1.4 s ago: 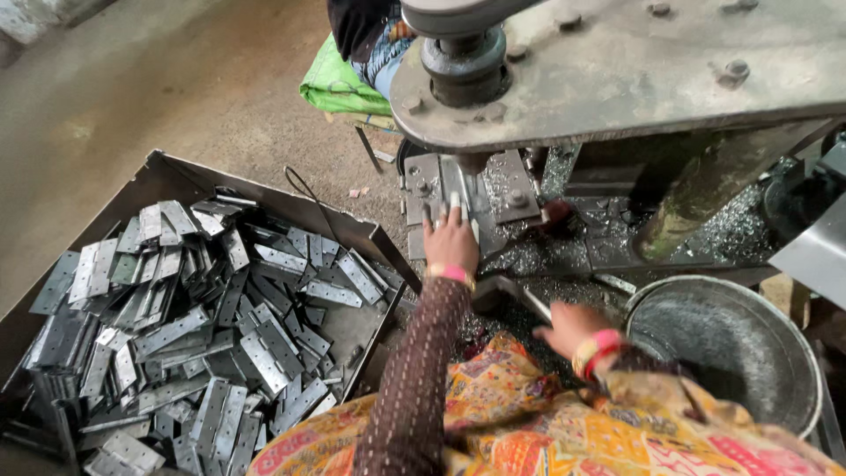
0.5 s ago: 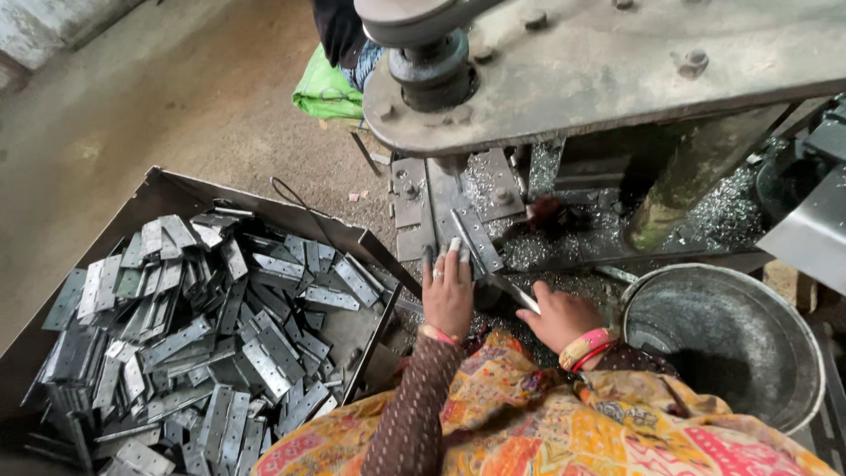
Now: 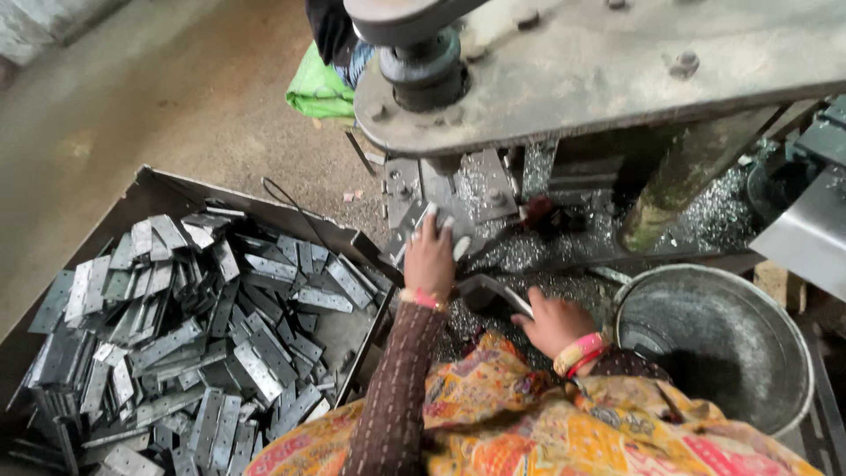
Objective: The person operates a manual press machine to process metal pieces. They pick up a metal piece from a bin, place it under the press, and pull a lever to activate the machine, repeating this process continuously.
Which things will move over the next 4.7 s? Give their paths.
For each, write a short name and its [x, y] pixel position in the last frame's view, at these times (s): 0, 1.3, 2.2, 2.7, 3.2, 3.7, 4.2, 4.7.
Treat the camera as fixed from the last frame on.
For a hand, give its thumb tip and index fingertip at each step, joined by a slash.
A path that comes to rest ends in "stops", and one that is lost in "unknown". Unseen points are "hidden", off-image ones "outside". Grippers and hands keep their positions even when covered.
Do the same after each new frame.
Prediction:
steel hinge with holes: [418, 231] [440, 196] [439, 183] [433, 173] [443, 182] stops
steel hinge with holes: hidden hidden hidden hidden [257, 351] [264, 332] [433, 235] [452, 226]
left hand: [451, 237]/[443, 217] [450, 232]/[438, 217] [447, 227]/[446, 223] [445, 222]/[442, 213] [282, 361]/[252, 365] [293, 329]/[275, 330] [436, 253]/[420, 221] [468, 244]/[448, 231]
right hand: [514, 317]/[537, 303] [532, 336]/[550, 324] [526, 327]/[545, 310] [540, 333]/[562, 334] [553, 334]/[574, 326] [545, 339]/[569, 327] [535, 340]/[556, 326] [534, 335]/[556, 324]

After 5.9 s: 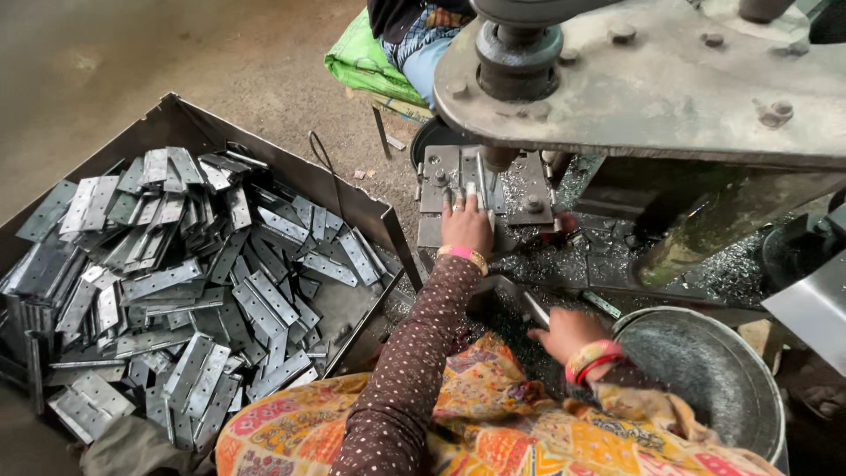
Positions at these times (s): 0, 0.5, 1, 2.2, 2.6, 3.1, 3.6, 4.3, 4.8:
steel hinge with holes: [480, 182] [480, 177] [477, 174] [480, 219] [482, 210] [478, 207] [475, 194] [479, 177] [478, 177]
left hand: [486, 220]/[481, 217] [480, 221]/[477, 217] [476, 219]/[473, 215] [477, 256]/[469, 228] [490, 241]/[476, 240] [491, 241]/[476, 238] [473, 230]/[469, 230] [482, 222]/[476, 220] [478, 227]/[476, 222]
right hand: [534, 334]/[556, 330] [537, 339]/[559, 333] [530, 330]/[556, 326] [527, 330]/[551, 316] [535, 351]/[554, 341] [528, 350]/[545, 345] [532, 340]/[550, 333] [532, 342]/[556, 334] [532, 348]/[551, 348]

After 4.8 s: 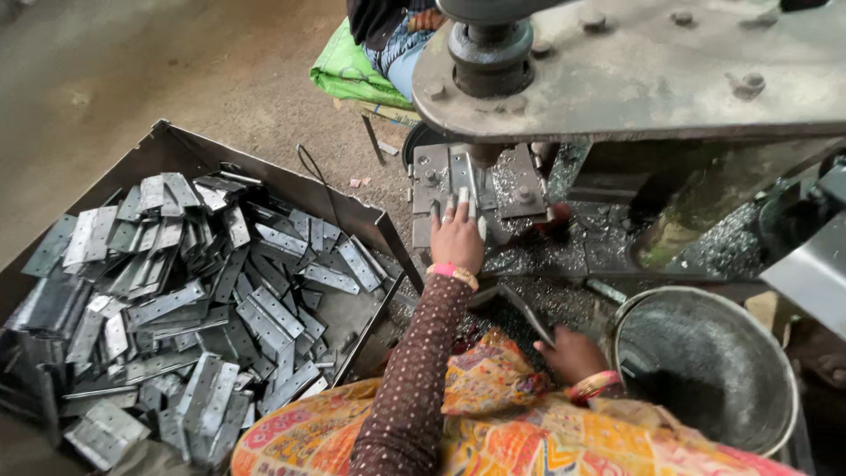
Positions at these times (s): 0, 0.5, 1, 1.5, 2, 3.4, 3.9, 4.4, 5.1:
steel hinge with holes: hidden hidden [265, 314] [268, 307] [283, 298] [427, 233] [495, 228] [488, 215] [488, 206]
left hand: [474, 229]/[472, 224] [467, 218]/[466, 221] [401, 254]/[395, 237] [307, 311]/[253, 313] [305, 294]/[276, 294] [407, 229]/[379, 201] [492, 262]/[481, 244] [487, 252]/[480, 236] [492, 244]/[483, 239]
right hand: [537, 345]/[557, 344] [536, 337]/[558, 334] [562, 341]/[588, 341] [564, 340]/[589, 341] [556, 344]/[579, 340] [549, 347]/[570, 342] [548, 340]/[567, 330] [552, 355]/[568, 349] [546, 340]/[565, 328]

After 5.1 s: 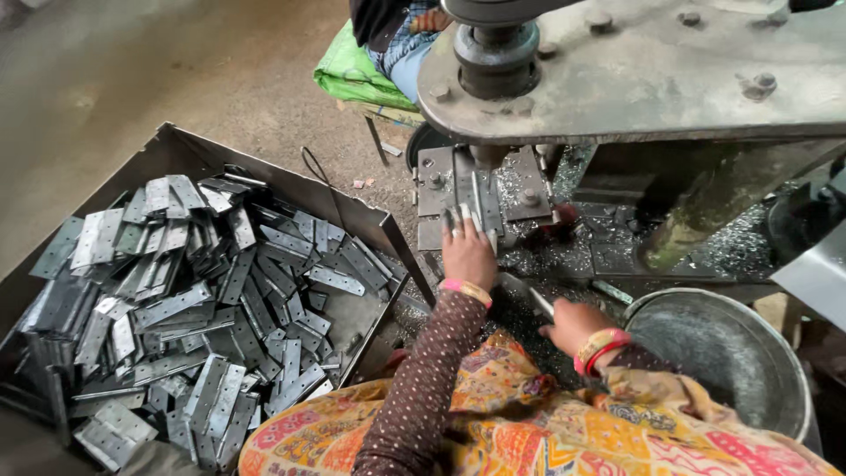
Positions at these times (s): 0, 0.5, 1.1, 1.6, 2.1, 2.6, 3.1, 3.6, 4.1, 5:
steel hinge with holes: [477, 202] [473, 198] [472, 190] [466, 165] [501, 240] [451, 227] [482, 220] [481, 215] [475, 197] [470, 181]
left hand: [485, 240]/[477, 235] [479, 239]/[470, 230] [481, 234]/[472, 226] [471, 212]/[469, 210] [492, 270]/[490, 249] [485, 238]/[479, 220] [491, 241]/[477, 232] [483, 249]/[475, 243] [476, 248]/[473, 236] [475, 219]/[472, 221]
right hand: [543, 333]/[561, 321] [547, 347]/[566, 341] [543, 346]/[563, 341] [546, 347]/[566, 348] [544, 295]/[574, 269] [539, 298]/[570, 270] [538, 330]/[561, 312] [544, 344]/[564, 334] [545, 340]/[565, 335] [544, 335]/[566, 327]

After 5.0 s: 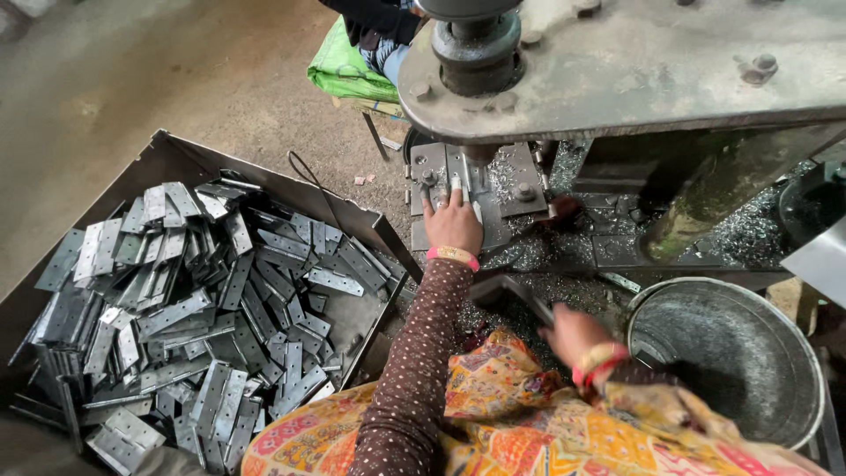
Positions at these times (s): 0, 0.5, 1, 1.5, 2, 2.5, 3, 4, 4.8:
steel hinge with holes: [218, 399] [218, 399] [218, 399] [207, 375] [396, 255] [455, 224] [475, 209] [473, 198] [472, 179]
left hand: [469, 213]/[467, 215] [469, 216]/[469, 219] [413, 257]/[417, 239] [226, 337]/[224, 336] [384, 225]/[371, 200] [465, 244]/[430, 219] [487, 238]/[474, 223] [486, 230]/[478, 230] [486, 220]/[481, 220]
right hand: [539, 329]/[560, 321] [543, 324]/[564, 316] [555, 333]/[581, 325] [553, 332]/[577, 324] [545, 337]/[567, 327] [543, 335]/[563, 325] [548, 328]/[574, 319] [546, 321]/[568, 311] [552, 327]/[571, 322]

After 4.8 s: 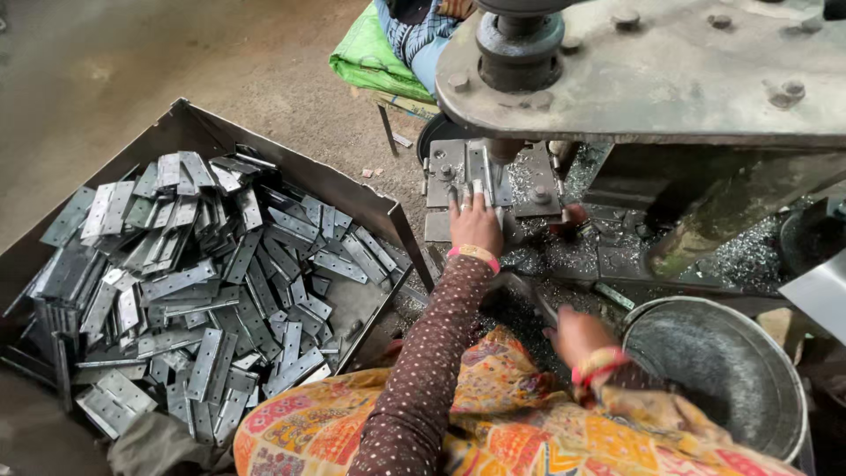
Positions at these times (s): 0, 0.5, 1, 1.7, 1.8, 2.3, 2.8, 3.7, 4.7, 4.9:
steel hinge with holes: [486, 176] [488, 177] [485, 170] [490, 192] [500, 213] [479, 202] [492, 205] [490, 194] [492, 188] [493, 187]
left hand: [494, 218]/[489, 218] [494, 220]/[485, 220] [483, 226]/[480, 220] [488, 240]/[483, 228] [499, 254]/[492, 240] [490, 201]/[483, 187] [498, 239]/[477, 227] [489, 226]/[483, 227] [489, 227]/[484, 226] [491, 223]/[484, 219]
right hand: [549, 331]/[568, 327] [542, 327]/[562, 318] [539, 329]/[560, 321] [537, 298]/[566, 276] [542, 287]/[574, 260] [548, 288]/[585, 258] [534, 321]/[560, 301] [544, 333]/[563, 324] [542, 328]/[563, 319] [546, 340]/[566, 340]

